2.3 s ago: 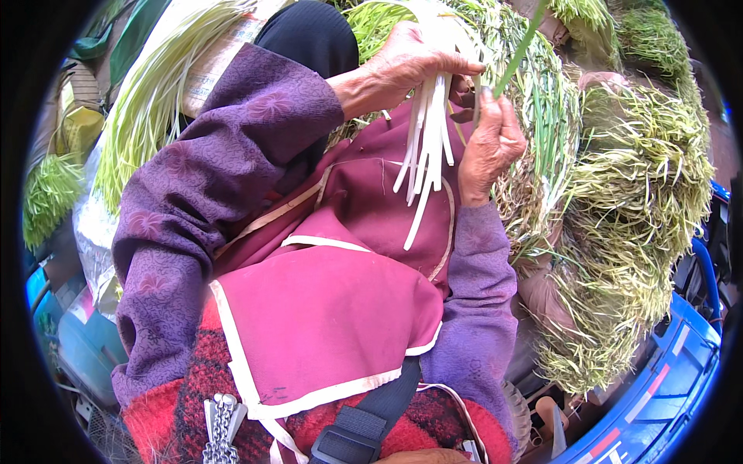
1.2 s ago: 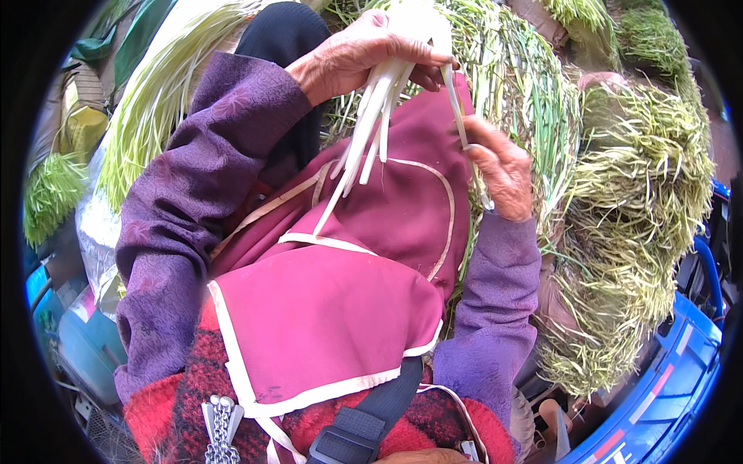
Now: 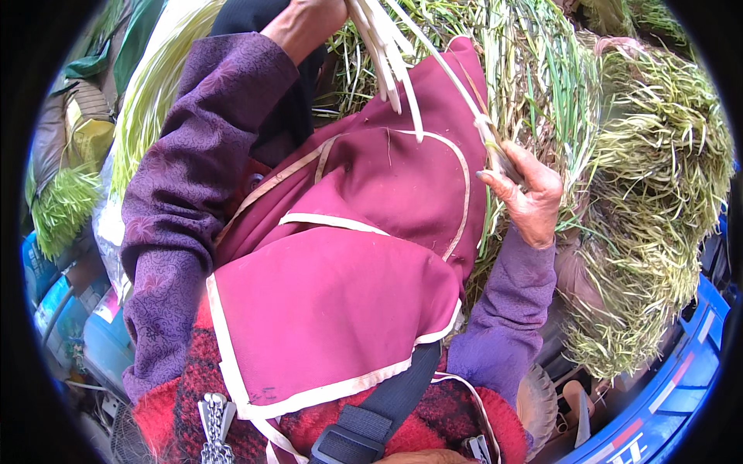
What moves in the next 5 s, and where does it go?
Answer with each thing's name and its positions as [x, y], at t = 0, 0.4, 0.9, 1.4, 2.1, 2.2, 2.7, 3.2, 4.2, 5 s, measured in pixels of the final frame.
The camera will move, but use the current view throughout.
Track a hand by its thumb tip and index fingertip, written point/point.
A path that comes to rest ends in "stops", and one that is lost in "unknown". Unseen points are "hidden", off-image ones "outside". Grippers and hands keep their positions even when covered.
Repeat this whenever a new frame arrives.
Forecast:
bunch of peeled white chive stalks: [374, 23] [374, 23] [334, 29] [359, 17] [335, 27] [330, 32] [336, 32] [391, 61] [415, 59] [456, 83]
long pale chive stalk: hidden hidden hidden [375, 96] [455, 16] [478, 11] [523, 33] [409, 90] hidden hidden
unpeeled leafy chive stalks: hidden hidden hidden hidden hidden hidden hidden hidden [589, 138] [539, 99]
left hand: outside outside outside outside outside outside outside [440, 7]/[439, 21] [460, 11]/[458, 18] [508, 55]/[497, 52]
right hand: [481, 176]/[499, 144] [493, 240]/[500, 231] [552, 204]/[567, 191] [373, 115]/[377, 111] [534, 83]/[517, 77] [576, 94]/[556, 86] [610, 127]/[592, 111] [434, 119]/[433, 88] [586, 163]/[585, 153] [559, 130]/[560, 119]

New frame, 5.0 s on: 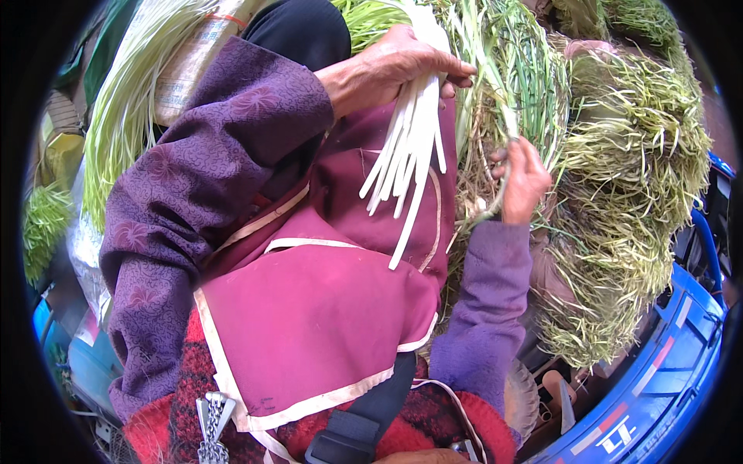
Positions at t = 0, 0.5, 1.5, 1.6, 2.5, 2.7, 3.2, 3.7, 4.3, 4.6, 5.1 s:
bunch of peeled white chive stalks: [423, 99] [420, 103] [410, 89] [416, 90] [416, 93] [417, 85] [411, 82] [404, 79] [400, 70] [386, 60] [388, 75]
unpeeled leafy chive stalks: [506, 110] [460, 85] [463, 92] [468, 92] [459, 73] [456, 67] [464, 94] [448, 103] [452, 85] [451, 77] [450, 100]
left hand: [478, 71]/[466, 67] [479, 86]/[462, 74] [464, 66]/[460, 57] [468, 68]/[464, 56] [465, 63]/[460, 62] [460, 49]/[455, 53] [449, 48]/[446, 51] [446, 43]/[436, 48] [435, 22]/[430, 23] [430, 18]/[419, 23] [439, 36]/[439, 41]
right hand: [526, 141]/[527, 129] [458, 141]/[471, 126] [525, 165]/[532, 156] [537, 178]/[547, 170] [477, 91]/[482, 73] [485, 98]/[507, 83] [534, 194]/[524, 175] [505, 259]/[511, 257] [508, 124]/[506, 113] [562, 265]/[560, 258] [511, 236]/[521, 230]

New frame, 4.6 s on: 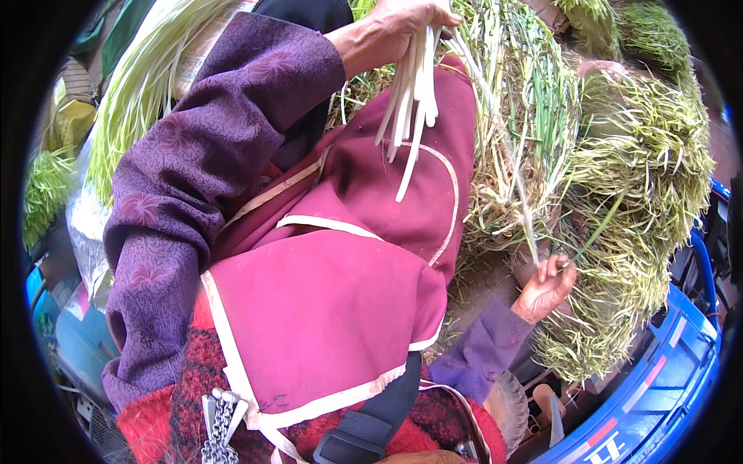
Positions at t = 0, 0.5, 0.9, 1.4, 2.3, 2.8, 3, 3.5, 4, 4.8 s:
bunch of peeled white chive stalks: [419, 58] [423, 71] [401, 44] [436, 69] [402, 39] [416, 39] [425, 49] [425, 76] [431, 75] [411, 55]
unpeeled leafy chive stalks: [478, 81] [479, 101] [507, 47] [473, 87] hidden hidden hidden hidden hidden hidden
unpeeled leafy chive stalk: hidden hidden hidden hidden hidden [486, 77] [522, 81] [482, 83] [482, 76] [459, 72]
left hand: [465, 24]/[453, 28] [475, 41]/[473, 45] [448, 2]/outside [483, 29]/[485, 34] outside outside [463, 7]/[454, 10] [480, 54]/[467, 56] [476, 49]/[465, 45] [465, 36]/[466, 31]
right hand: [568, 270]/[565, 264] [518, 242]/[528, 237] [533, 157]/[529, 149] [470, 135]/[469, 121] [514, 169]/[529, 158] [495, 74]/[495, 71] [522, 91]/[517, 88] [483, 115]/[487, 110] [517, 118]/[520, 106] [475, 91]/[469, 81]

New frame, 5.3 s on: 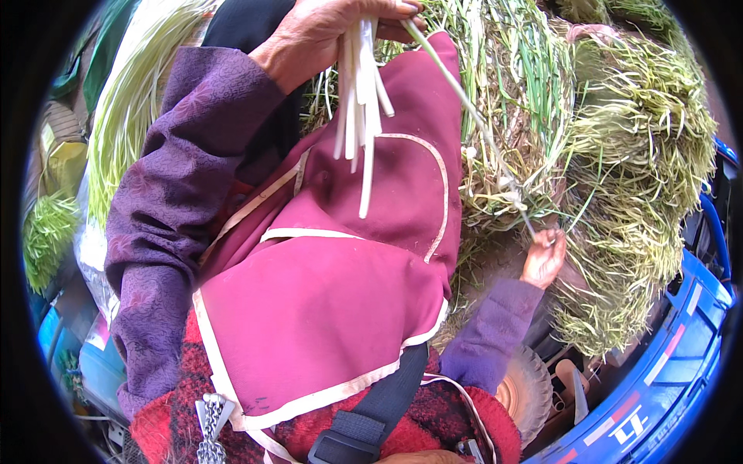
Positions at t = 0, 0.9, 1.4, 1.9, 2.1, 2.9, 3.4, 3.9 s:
bunch of peeled white chive stalks: [360, 52] [365, 41] [376, 47] [370, 45] [376, 50] [381, 45] [378, 40] [388, 49]
unpeeled leafy chive stalk: [450, 79] [526, 6] [431, 68] [403, 104] [408, 118] hidden hidden hidden
chive stalks with brown sheaths: hidden hidden hidden hidden hidden [564, 120] [534, 72] [596, 98]
left hand: [415, 6]/outside outside outside outside outside outside outside [432, 5]/[423, 9]
right hand: [561, 239]/[556, 235] [583, 93]/[570, 86] [484, 150]/[479, 140] [524, 240]/[539, 233] [519, 178]/[531, 166] [571, 123]/[584, 116] [540, 80]/[542, 72] [600, 123]/[600, 114]

